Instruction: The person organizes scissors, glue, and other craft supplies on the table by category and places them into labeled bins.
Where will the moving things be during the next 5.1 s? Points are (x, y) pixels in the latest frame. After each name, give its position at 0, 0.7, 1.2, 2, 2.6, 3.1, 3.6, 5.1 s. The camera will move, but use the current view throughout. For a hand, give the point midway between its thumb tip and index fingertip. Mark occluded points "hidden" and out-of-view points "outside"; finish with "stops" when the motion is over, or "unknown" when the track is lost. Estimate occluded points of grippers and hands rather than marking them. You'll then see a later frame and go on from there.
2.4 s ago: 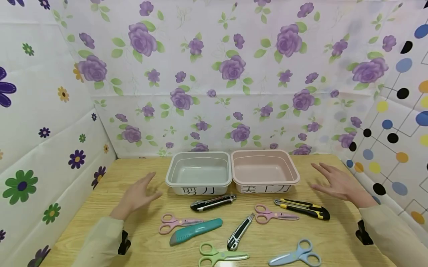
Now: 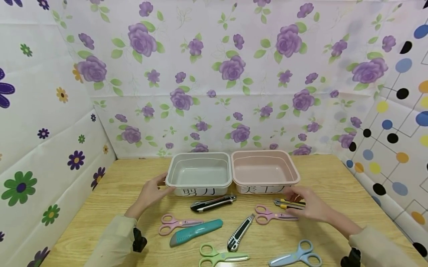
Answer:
pink scissors: (273, 215) (273, 215) (273, 216) (273, 214) (263, 204) (251, 189) (238, 178) (206, 172)
right hand: (280, 201) (276, 212) (277, 215) (277, 214) (268, 203) (256, 188) (243, 177) (210, 170)

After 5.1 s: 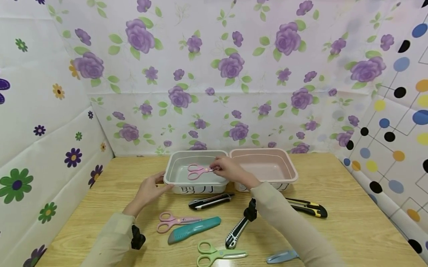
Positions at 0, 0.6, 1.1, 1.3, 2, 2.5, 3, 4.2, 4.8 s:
pink scissors: (204, 171) (199, 171) (202, 180) stops
light blue scissors: (289, 255) (289, 255) (289, 255) (289, 255) (289, 255) (289, 255) (289, 255) (289, 255) (297, 252)
right hand: (209, 168) (204, 170) (205, 170) (204, 168) (218, 173) (240, 184) (265, 198) (294, 238) (295, 248)

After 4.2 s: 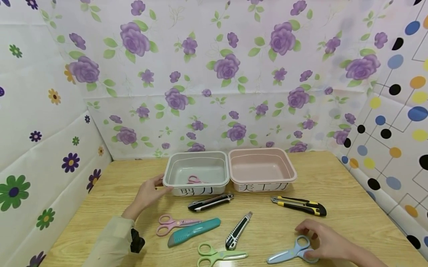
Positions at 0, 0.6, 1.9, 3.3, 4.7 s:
light blue scissors: (294, 253) (293, 252) (285, 230) (233, 173) (209, 170)
right hand: (293, 238) (295, 247) (287, 226) (238, 170) (214, 168)

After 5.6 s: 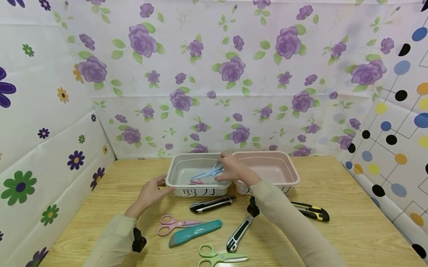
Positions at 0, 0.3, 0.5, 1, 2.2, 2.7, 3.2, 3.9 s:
right hand: (214, 171) (214, 171) (213, 172) (211, 172) (218, 179) (227, 201) (235, 228) (234, 252)

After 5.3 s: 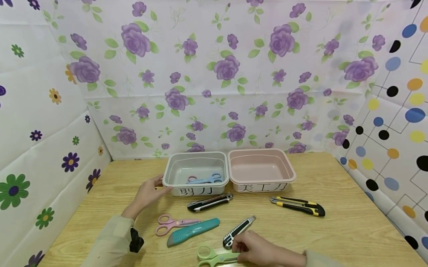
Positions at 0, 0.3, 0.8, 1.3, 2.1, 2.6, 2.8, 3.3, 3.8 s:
light green scissors: (219, 258) (218, 258) (218, 251) (217, 231) (216, 205) (215, 193) (213, 189) (211, 180) (207, 173)
right hand: (232, 254) (233, 252) (233, 243) (233, 226) (230, 201) (229, 190) (228, 186) (224, 177) (219, 171)

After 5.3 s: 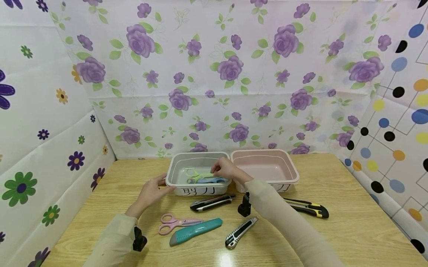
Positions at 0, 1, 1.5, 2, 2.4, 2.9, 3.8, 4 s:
right hand: (210, 174) (207, 172) (201, 187) (195, 203) (191, 212) (188, 217) stops

